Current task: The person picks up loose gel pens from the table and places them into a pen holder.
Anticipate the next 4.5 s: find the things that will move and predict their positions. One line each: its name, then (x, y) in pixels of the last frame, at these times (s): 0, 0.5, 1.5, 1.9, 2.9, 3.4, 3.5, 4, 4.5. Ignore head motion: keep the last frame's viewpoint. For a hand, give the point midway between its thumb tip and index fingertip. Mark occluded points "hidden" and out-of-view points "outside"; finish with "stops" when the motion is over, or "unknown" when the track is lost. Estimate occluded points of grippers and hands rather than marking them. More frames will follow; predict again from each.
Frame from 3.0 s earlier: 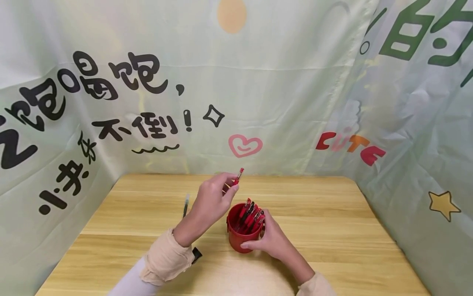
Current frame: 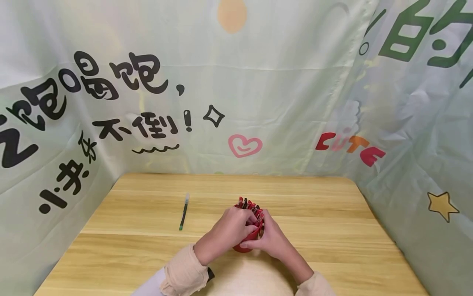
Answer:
left hand: (260, 226) (256, 218) (219, 199) (207, 197) (190, 200) (190, 204) (191, 204) (193, 202) (195, 203)

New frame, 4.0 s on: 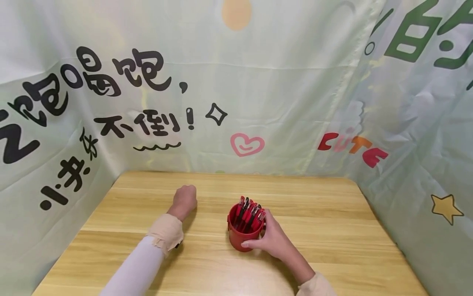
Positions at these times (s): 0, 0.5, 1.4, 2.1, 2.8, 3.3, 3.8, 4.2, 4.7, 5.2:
dark green gel pen with translucent cap: hidden hidden hidden hidden (227, 183) (237, 187) (246, 193) (251, 199) (255, 209) (255, 214)
left hand: (194, 201) (197, 202) (207, 193) (220, 186) (232, 187) (245, 189) (254, 194) (260, 201) (265, 211) (263, 215)

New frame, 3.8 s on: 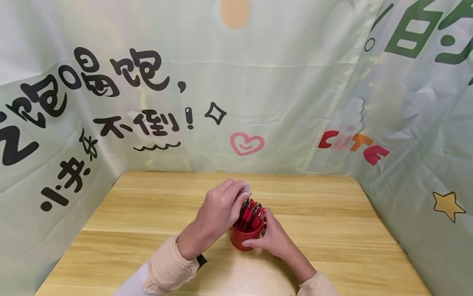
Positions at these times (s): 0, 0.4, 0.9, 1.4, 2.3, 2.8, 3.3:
dark green gel pen with translucent cap: (245, 192) (250, 199) (254, 209) (254, 214) (256, 219) stops
left hand: (254, 194) (259, 200) (264, 210) (262, 215) (263, 221) stops

